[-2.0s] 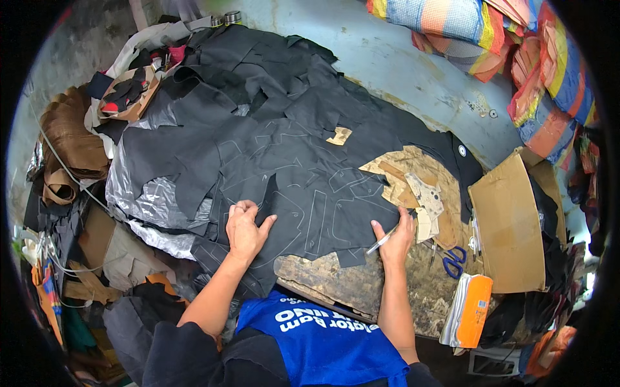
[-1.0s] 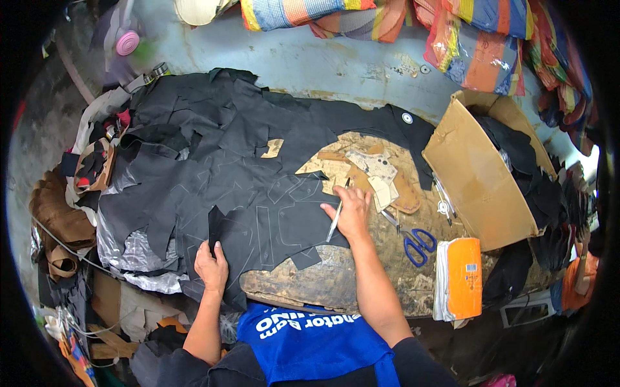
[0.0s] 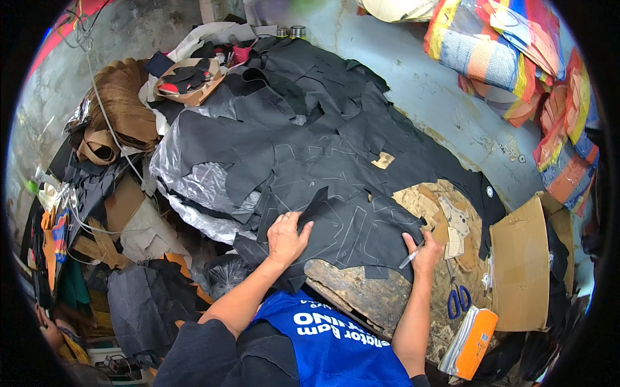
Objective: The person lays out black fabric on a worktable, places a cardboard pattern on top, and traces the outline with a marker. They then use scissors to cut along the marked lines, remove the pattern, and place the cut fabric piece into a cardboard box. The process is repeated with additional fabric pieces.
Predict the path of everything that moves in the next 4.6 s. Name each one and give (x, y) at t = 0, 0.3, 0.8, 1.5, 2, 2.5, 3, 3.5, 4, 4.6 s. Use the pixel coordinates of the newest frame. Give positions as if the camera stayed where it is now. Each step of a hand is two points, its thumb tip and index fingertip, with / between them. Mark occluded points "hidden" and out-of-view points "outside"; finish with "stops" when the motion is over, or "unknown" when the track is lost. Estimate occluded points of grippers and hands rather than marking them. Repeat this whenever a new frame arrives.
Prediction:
black fabric piece with traced outlines: (356, 232) (358, 229) (360, 233) (376, 259) stops
silver marking pen: (412, 255) (413, 256) (420, 255) (444, 289) (429, 313) (419, 302) (421, 300) (409, 295) (403, 280) (405, 282)
left hand: (310, 223)/(300, 214) (313, 224)/(302, 214) (315, 223)/(305, 213) (319, 246)/(322, 241) (333, 230)/(332, 220) (327, 237)/(323, 220) stops
right hand: (404, 236)/(421, 235) (409, 235)/(426, 231) (413, 234)/(429, 231) (437, 260)/(450, 255) (430, 284)/(442, 281) (426, 280)/(434, 278) (433, 280)/(441, 275) (420, 278)/(430, 271) (417, 280)/(430, 268) (415, 279)/(429, 267)

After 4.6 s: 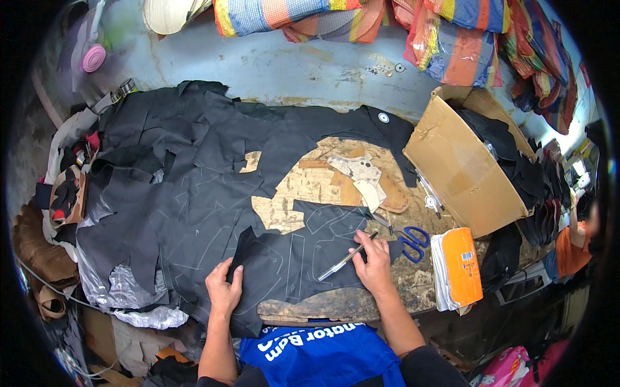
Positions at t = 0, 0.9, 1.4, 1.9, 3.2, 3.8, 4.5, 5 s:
black fabric piece with traced outlines: (300, 259) (299, 261) (299, 259) (300, 259) (301, 262) (312, 277) (356, 259) (359, 260)
black fabric piece with traced outlines: hidden hidden hidden hidden hidden (204, 228) (210, 210) (168, 192)
silver marking pen: (343, 261) (340, 261) (345, 263) (346, 263) (356, 254) (400, 275) (388, 268) (386, 270)
left hand: (239, 268)/(232, 259) (237, 268)/(230, 259) (238, 268)/(229, 259) (238, 268)/(230, 259) (237, 270)/(234, 261) (245, 311)/(243, 296) (189, 226)/(177, 218) (151, 142)/(154, 132)
right hand: (352, 252)/(357, 234) (346, 254)/(356, 233) (339, 258)/(345, 241) (344, 256)/(351, 233) (359, 247)/(371, 225) (376, 248)/(381, 242) (378, 254)/(391, 236) (376, 254)/(389, 236)

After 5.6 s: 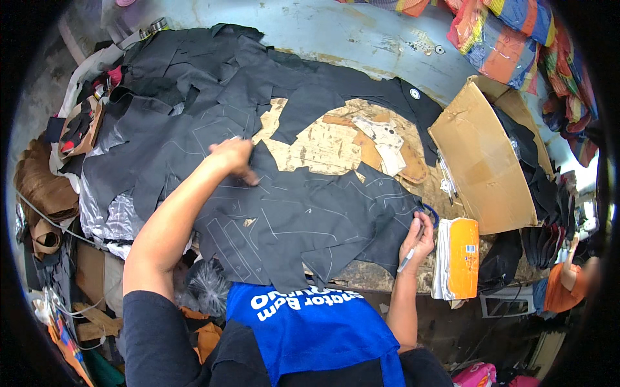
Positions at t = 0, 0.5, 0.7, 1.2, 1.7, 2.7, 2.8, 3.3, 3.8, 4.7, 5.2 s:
black fabric piece with traced outlines: (386, 242) hidden hidden hidden hidden hidden hidden hidden (317, 250) (288, 222) (283, 217)
black fabric piece with traced outlines: (208, 145) (192, 168) (163, 157) (316, 217) (314, 218) (308, 221) (309, 220) hidden hidden hidden hidden
black fabric piece with traced outlines: hidden hidden hidden (210, 136) (219, 162) (176, 106) (201, 107) (328, 217) (325, 218) hidden hidden
silver marking pen: (408, 256) (409, 255) (406, 254) (410, 259) (408, 258) (406, 256) (405, 256) (413, 256) (399, 251) (339, 238) (301, 240)
left hand: (253, 183)/(247, 148) (179, 151)/(177, 141) (154, 117)/(163, 110) (261, 163)/(248, 137) (202, 158)/(180, 124) (143, 73)/(155, 49) (152, 62)/(163, 42) (237, 223)/(218, 196) (249, 235)/(258, 225) (224, 225)/(248, 211) (270, 238)/(256, 202)
right hand: (416, 220)/(419, 214) (413, 220)/(416, 214) (410, 218)/(415, 214) (415, 224)/(420, 215) (412, 221)/(415, 217) (406, 219)/(411, 216) (406, 219)/(411, 216) (417, 223)/(423, 221) (406, 229)/(416, 223) (319, 218)/(337, 203) (298, 225)/(303, 209)

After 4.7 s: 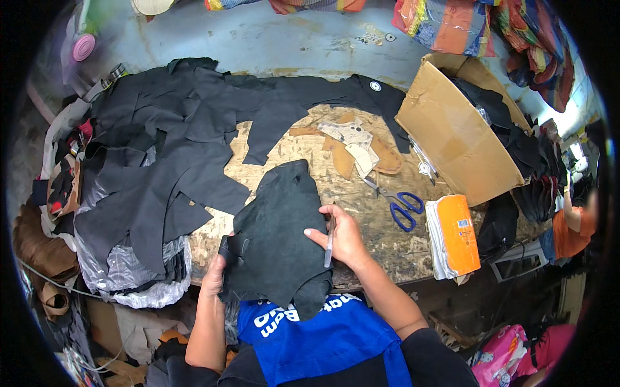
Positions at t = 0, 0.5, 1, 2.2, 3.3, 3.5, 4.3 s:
black fabric piece with traced outlines: (278, 240) (272, 235) (258, 221) (252, 207) stops
silver marking pen: (329, 244) (293, 255) hidden (327, 209) (304, 191) (306, 197) (306, 197)
blue-handled scissors: (397, 204) (397, 204) (397, 204) (397, 204) (361, 188) (338, 187) (326, 183)
orange-covered notebook: (453, 236) (453, 236) (453, 236) (453, 236) (409, 219) (393, 208) (380, 205)
left hand: (216, 257)/(237, 238) (264, 259)/(243, 228) (240, 239)/(215, 212) (237, 226)/(192, 203) (354, 239)/(338, 204) (353, 237)/(342, 201) (366, 245)/(359, 206)
right hand: (304, 230)/(319, 211) (287, 241)/(288, 224) outside (440, 217)/(455, 212) (413, 230)/(437, 209) (395, 218)/(418, 192) (401, 169)/(403, 170)

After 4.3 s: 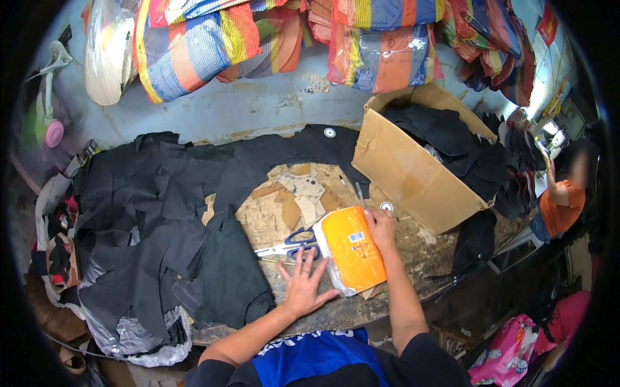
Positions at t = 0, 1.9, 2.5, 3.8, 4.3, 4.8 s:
blue-handled scissors: (290, 248) (255, 239) stops
orange-covered notebook: (350, 250) (306, 237) (305, 234) (304, 235) (306, 235) (304, 223)
cardboard box of black pieces: (424, 155) (421, 160) (432, 147) (449, 140) stops
black fabric with round white sticker: (316, 147) (316, 147) (316, 147) (316, 147) (317, 145) (223, 164)
left hand: (339, 292)/(327, 259) (350, 276)/(348, 244) (349, 274)/(345, 246) (352, 278)/(350, 252) (353, 277)/(353, 251) (355, 271)/(359, 246)
right hand: (365, 212)/(367, 211) (438, 174)/(460, 178) (400, 139)/(417, 112) (354, 162)/(359, 134) (336, 148)/(330, 140) (213, 185)/(198, 172)

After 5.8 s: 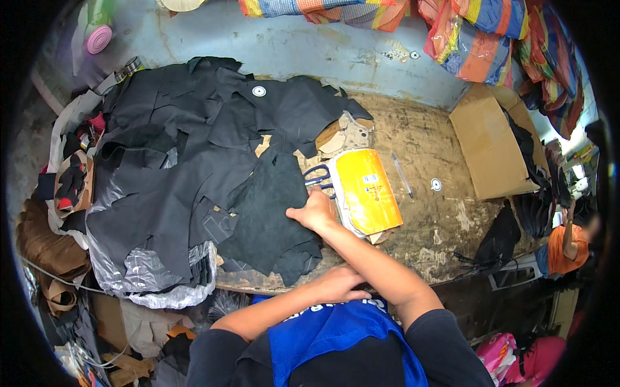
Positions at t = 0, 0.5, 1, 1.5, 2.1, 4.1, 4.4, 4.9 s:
black fabric piece with traced outlines: (274, 215) (276, 202) (444, 120) (446, 120) (436, 141) (442, 169) (441, 160) (445, 170)
left hand: (364, 299)/(374, 279) (320, 291)/(319, 277) (315, 285)/(312, 272) (308, 279)/(306, 266) (307, 278)/(305, 266) (298, 276)/(299, 269) stops
right hand: (288, 213)/(311, 195) (291, 201)/(291, 183) (455, 144)/(450, 134) (461, 129)/(458, 124) (447, 153)/(445, 152) (451, 193)/(439, 186) (440, 171)/(428, 171) (405, 135)/(424, 130)

